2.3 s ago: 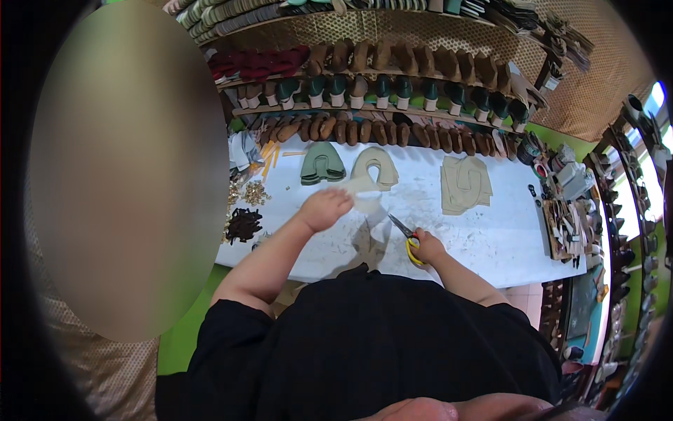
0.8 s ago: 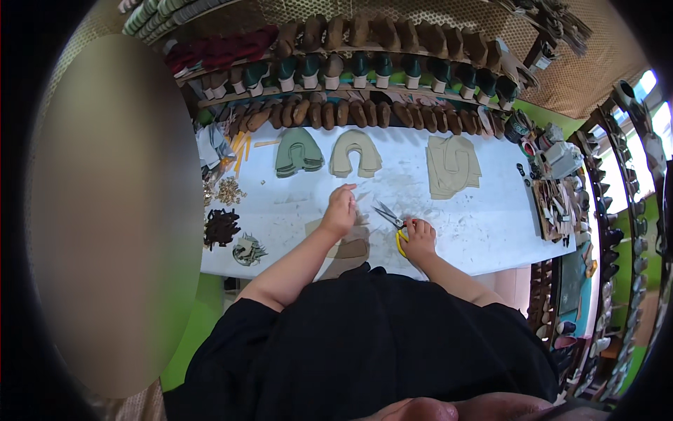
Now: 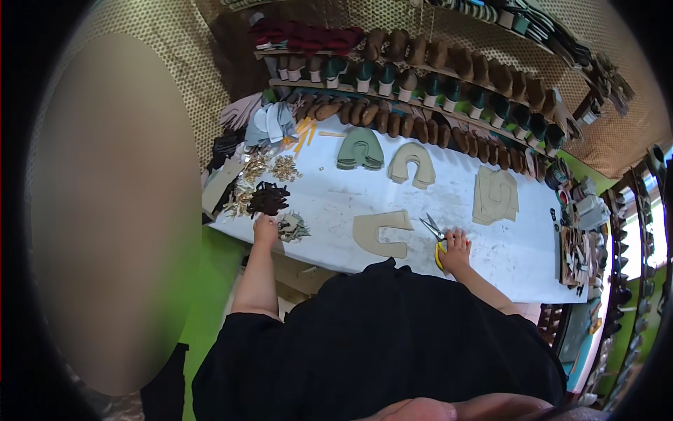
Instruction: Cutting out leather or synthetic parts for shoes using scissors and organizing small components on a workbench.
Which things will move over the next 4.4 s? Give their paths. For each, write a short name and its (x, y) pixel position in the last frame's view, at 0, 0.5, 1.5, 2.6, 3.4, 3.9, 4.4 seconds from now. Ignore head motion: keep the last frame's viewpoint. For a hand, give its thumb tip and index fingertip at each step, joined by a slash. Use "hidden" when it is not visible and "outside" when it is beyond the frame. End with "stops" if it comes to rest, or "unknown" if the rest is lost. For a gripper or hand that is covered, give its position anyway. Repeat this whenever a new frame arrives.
yellow-handled scissors: (439, 238) (439, 238) (434, 266) (408, 283) stops
left hand: (275, 220)/(276, 221) (325, 235)/(325, 221) (392, 261)/(399, 245) stops
right hand: (439, 249)/(450, 230) (441, 250)/(459, 233) (428, 271)/(429, 278) (406, 283)/(401, 289) (403, 281)/(398, 287) stops

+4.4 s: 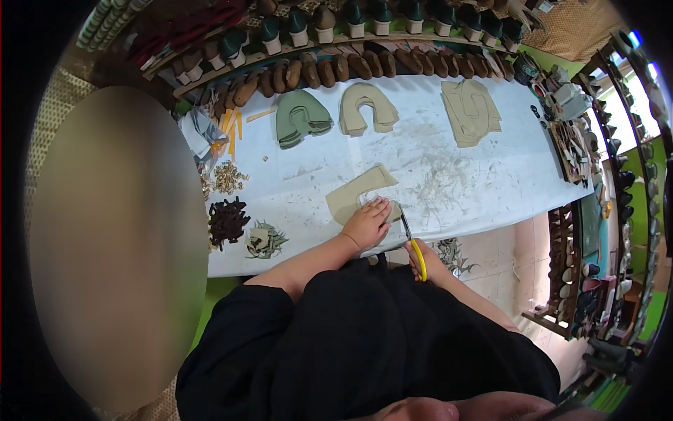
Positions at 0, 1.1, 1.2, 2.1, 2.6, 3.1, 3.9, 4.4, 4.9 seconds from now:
yellow-handled scissors: (411, 240) (411, 240) (410, 241) (413, 243) (414, 243) (414, 244) (418, 240) (416, 241) (437, 224)
left hand: (388, 225)/(390, 207) (390, 223)/(396, 217) (390, 224)/(396, 217) (390, 228)/(398, 222) (391, 231)/(398, 226) (389, 234)/(398, 229) (389, 236)/(398, 229) stops
right hand: (407, 242)/(407, 253) (405, 241)/(406, 250) (403, 242)/(406, 249) (407, 244)/(409, 255) (409, 244)/(411, 254) (410, 245)/(412, 253) (414, 243)/(417, 253) (409, 243)/(416, 253) (433, 225)/(433, 235)

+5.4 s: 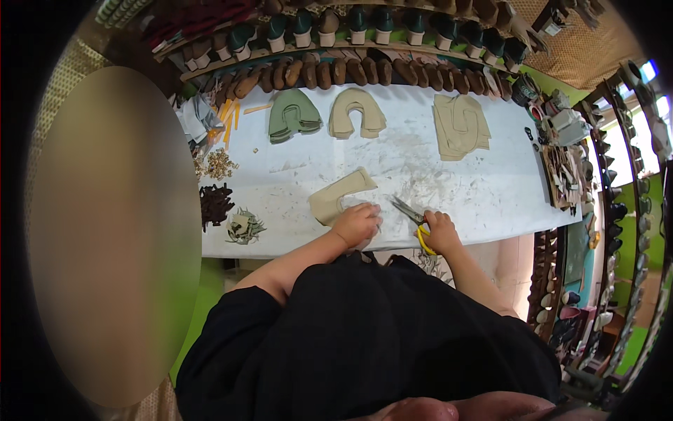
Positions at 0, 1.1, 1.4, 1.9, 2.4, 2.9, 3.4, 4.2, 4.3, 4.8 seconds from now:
yellow-handled scissors: (419, 222) (421, 220) (419, 220) (416, 218) (420, 222) (421, 219) (419, 220) (391, 226) (384, 229) (374, 228)
beige U-shaped shoe upper piece: (329, 201) (329, 207) (334, 202) (370, 129) (329, 173) (324, 177) (326, 183) (328, 192) stops
left hand: (374, 227)/(377, 221) (286, 214)/(281, 218) (323, 193)/(318, 194) (370, 137)/(367, 108) (327, 197)/(315, 174) (353, 211)/(343, 192) (338, 214)/(343, 204) (349, 229)/(349, 217) stops
right hand: (417, 233)/(427, 219) (420, 231)/(427, 216) (420, 231)/(426, 215) (417, 231)/(423, 214) (419, 232)/(425, 215) (419, 230)/(427, 215) (419, 230)/(426, 214) (388, 224)/(389, 239) (382, 228)/(385, 242) (370, 229)/(377, 238)

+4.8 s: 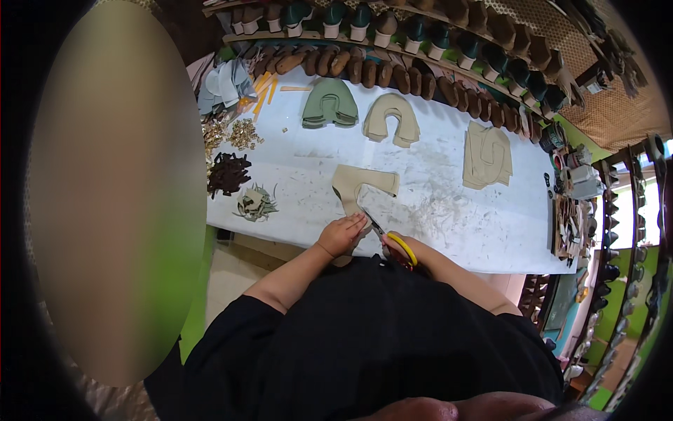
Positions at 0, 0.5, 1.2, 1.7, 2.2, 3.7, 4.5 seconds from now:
right hand: (382, 235)/(385, 245) (381, 237)/(387, 247) (382, 238)/(388, 248) (382, 242)/(389, 248) (380, 243)/(387, 249) (373, 245)/(383, 245) (374, 245)/(382, 249)

